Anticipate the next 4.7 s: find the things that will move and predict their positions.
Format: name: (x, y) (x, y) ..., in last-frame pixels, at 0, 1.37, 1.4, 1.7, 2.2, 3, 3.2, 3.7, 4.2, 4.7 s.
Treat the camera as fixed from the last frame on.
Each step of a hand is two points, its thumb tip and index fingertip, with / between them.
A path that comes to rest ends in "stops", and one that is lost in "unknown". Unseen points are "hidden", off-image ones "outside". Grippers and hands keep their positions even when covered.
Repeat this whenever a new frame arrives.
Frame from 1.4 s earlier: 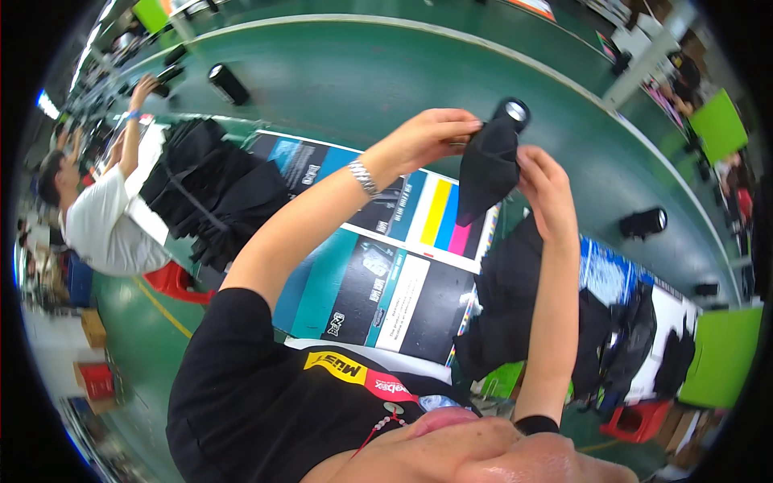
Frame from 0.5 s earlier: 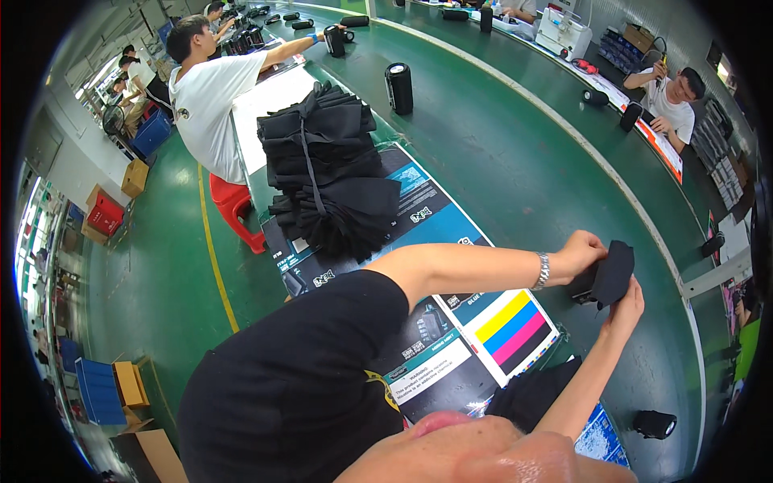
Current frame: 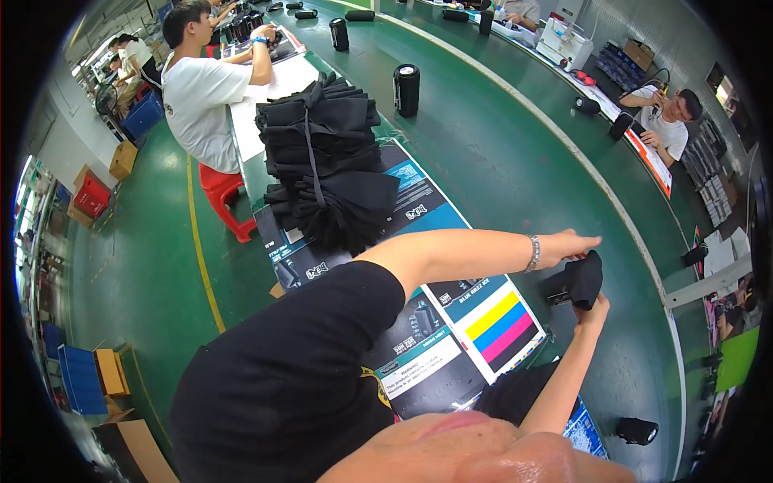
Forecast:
black cylindrical speaker: (562, 289) (587, 322) (580, 303) (556, 261) (570, 276) (597, 302) (607, 312) (602, 312) (596, 340) (596, 340)
black fabric sleeve: (583, 279) (600, 311) (587, 291) (553, 256) (582, 250) (641, 328) (646, 337) (607, 321) (592, 344) (592, 344)
left hand: (596, 246)/(586, 254) (609, 290)/(609, 288) (608, 280)/(606, 281) (553, 207)/(559, 213) (593, 235)/(594, 235) (608, 265)/(608, 258) (614, 266)/(620, 257) (593, 252)/(595, 281) (576, 245)/(575, 256) (484, 305)/(490, 306)
right hand: (585, 281)/(583, 281) (583, 305)/(586, 306) (580, 303)/(584, 304) (588, 281)/(573, 273) (573, 265)/(596, 267) (582, 259)/(584, 272) (600, 287)/(595, 272) (611, 283)/(595, 272) (622, 318)/(610, 316) (594, 389)/(597, 388)

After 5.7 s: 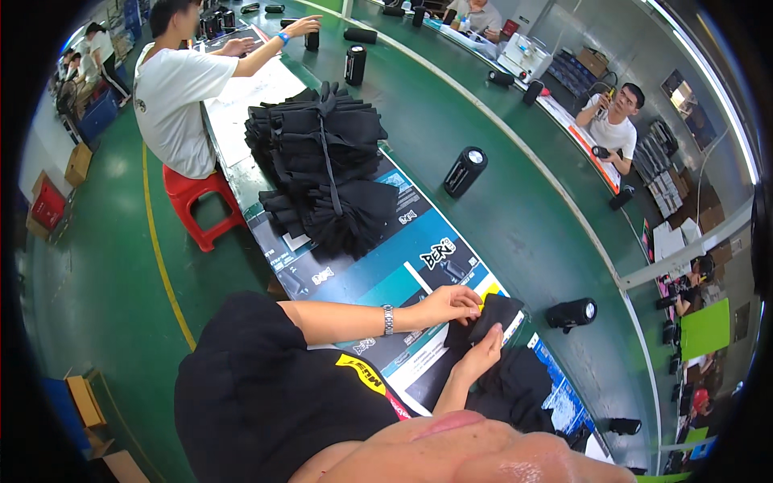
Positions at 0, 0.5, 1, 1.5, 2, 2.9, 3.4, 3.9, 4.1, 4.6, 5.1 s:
black fabric sleeve: (493, 319) (479, 303) (475, 309) (472, 310) (472, 311) (468, 332) (473, 329) (479, 338) (480, 342) (468, 359) (480, 389)
left hand: (475, 312)/(481, 303) (475, 312)/(471, 313) (474, 321)/(468, 321) (472, 326)/(463, 323) (468, 331)/(466, 329) (463, 324)/(478, 304) (461, 322)/(465, 314) (455, 344)/(461, 337) (464, 336)/(465, 336) (461, 340)/(449, 344) (451, 375)/(448, 378)
right hand: (497, 326)/(486, 322) (480, 327)/(498, 324) (473, 328)/(477, 329) (469, 331)/(476, 329) (469, 335)/(477, 334) (481, 331)/(487, 325) (474, 342)/(487, 329) (491, 338)/(497, 336) (493, 341)/(492, 331) (504, 370)/(474, 368) (532, 392)/(499, 387)

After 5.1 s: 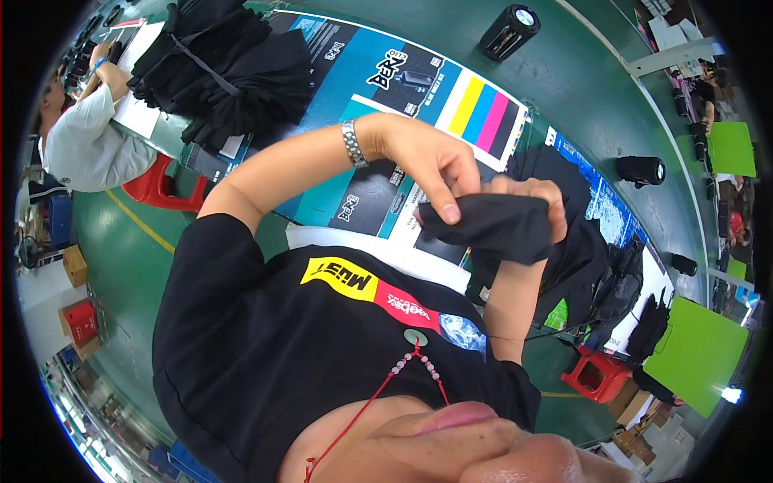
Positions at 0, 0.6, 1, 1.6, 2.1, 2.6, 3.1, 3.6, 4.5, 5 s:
black cylindrical speaker: (508, 33) (508, 33) (508, 33) (508, 33) (508, 33) (508, 33) (508, 33) (508, 33) (580, 42) (568, 53)
black fabric sleeve: (493, 226) (491, 211) (492, 211) (499, 166) (568, 91) (573, 73) (563, 80) (556, 96) (555, 35) (561, 38)
left hand: (449, 215)/(451, 218) (472, 162)/(485, 180) (467, 184)/(444, 197) (527, 139)/(517, 149) (562, 66)/(558, 73) (559, 43)/(557, 48) (590, 52)/(583, 61) (561, 71)/(552, 70) (544, 20)/(535, 26) (559, 20)/(556, 11)
right hand: (568, 214)/(521, 214) (584, 216)/(527, 189) (573, 202)/(536, 194) (541, 161)/(527, 152) (600, 92)/(598, 75) (584, 61)/(579, 57) (578, 74)/(576, 78) (577, 101)/(571, 104) (587, 77)/(559, 79) (535, 56)/(563, 58)

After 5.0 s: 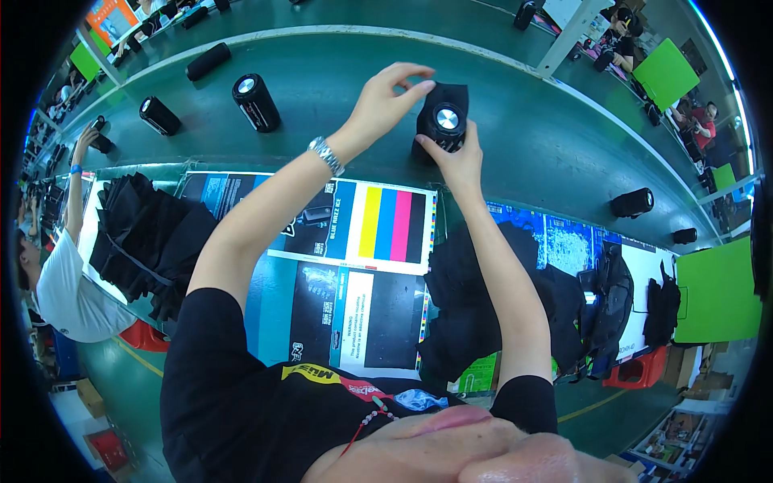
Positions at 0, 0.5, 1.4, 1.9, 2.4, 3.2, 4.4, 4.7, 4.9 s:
black cylindrical speaker: (441, 127) (452, 137) (476, 144) (526, 185) stops
black fabric sleeve: (444, 99) (470, 107) (475, 151) (521, 189) stops
white foam strip: (362, 375) (362, 375) (362, 375) (362, 375) (353, 390) (364, 381) (343, 403) stops
left hand: (429, 85)/(427, 73) (462, 99)/(451, 92) (458, 93)/(484, 119) (418, 137)/(428, 143) (312, 399)/(326, 382) (303, 405)/(323, 377) (381, 303)/(388, 301) stops
right hand: (424, 136)/(455, 119) (437, 124)/(463, 120) (500, 111)/(476, 115) (539, 144)/(524, 145) (433, 414)/(425, 389) (429, 403)/(439, 384) (508, 322)/(512, 311) (507, 322)/(512, 314) (503, 325)/(507, 318)

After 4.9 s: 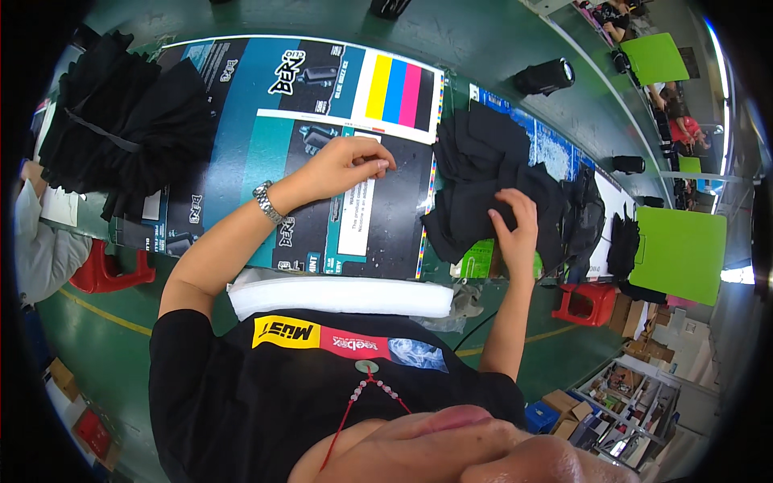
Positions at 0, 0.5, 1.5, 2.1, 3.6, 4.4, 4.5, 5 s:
black fabric sleeve: (476, 211) (476, 211) (393, 82) (393, 109) hidden hidden hidden hidden
small stack of black fabric sleeves: hidden hidden (177, 117) (177, 117) (181, 135) (301, 110) (263, 137) (245, 134)
black fabric sleeve: hidden hidden hidden hidden hidden (322, 117) (319, 140) (319, 140)
left hand: (385, 164)/(390, 167) (384, 163)/(389, 165) (361, 78)/(370, 84) (374, 88)/(382, 106) (182, 105)/(170, 84) (321, 50)/(310, 50) (310, 79)/(292, 62) (248, 93)/(241, 79)
right hand: (501, 210)/(506, 203) (500, 209)/(505, 204) (439, 82)/(410, 82) (422, 91)/(413, 91) (476, 132)/(492, 156) (524, 149)/(534, 158) (535, 146)/(549, 143) (442, 168)/(445, 154)

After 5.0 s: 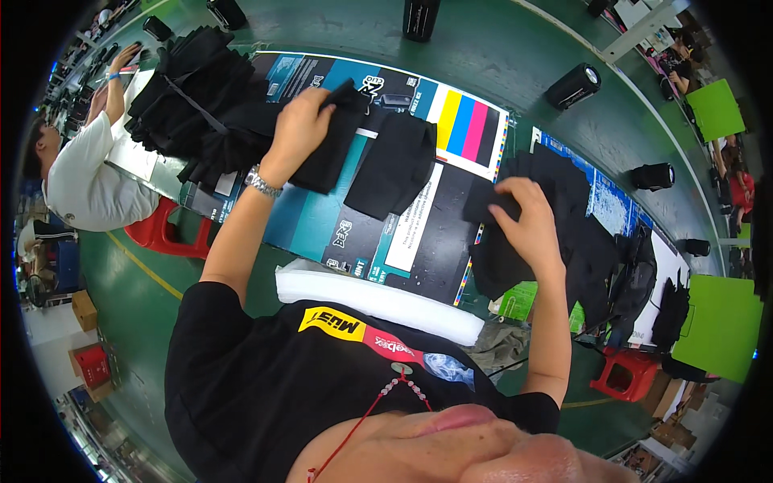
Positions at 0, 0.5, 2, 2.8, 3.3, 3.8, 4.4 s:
black cylindrical speaker: (572, 86) (572, 86) (572, 86) (572, 86) (572, 86) (572, 86) (601, 110)
small stack of black fabric sleeves: (329, 142) (322, 110) stops
black fabric sleeve: (393, 165) (395, 165) (613, 142) (598, 115) (600, 120) (592, 143) (612, 106)
left hand: (336, 109)/(332, 95) (399, 169)/(406, 157) (614, 109)/(618, 115) (590, 93)/(591, 100) (611, 100)/(612, 111) (590, 117)/(584, 102) (614, 92)/(606, 99)
right hand: (498, 205)/(503, 192) (440, 154)/(428, 140) (637, 142)/(630, 130) (617, 112)/(611, 117) (613, 125)/(607, 128) (605, 152)/(601, 153) (623, 136)/(594, 139)

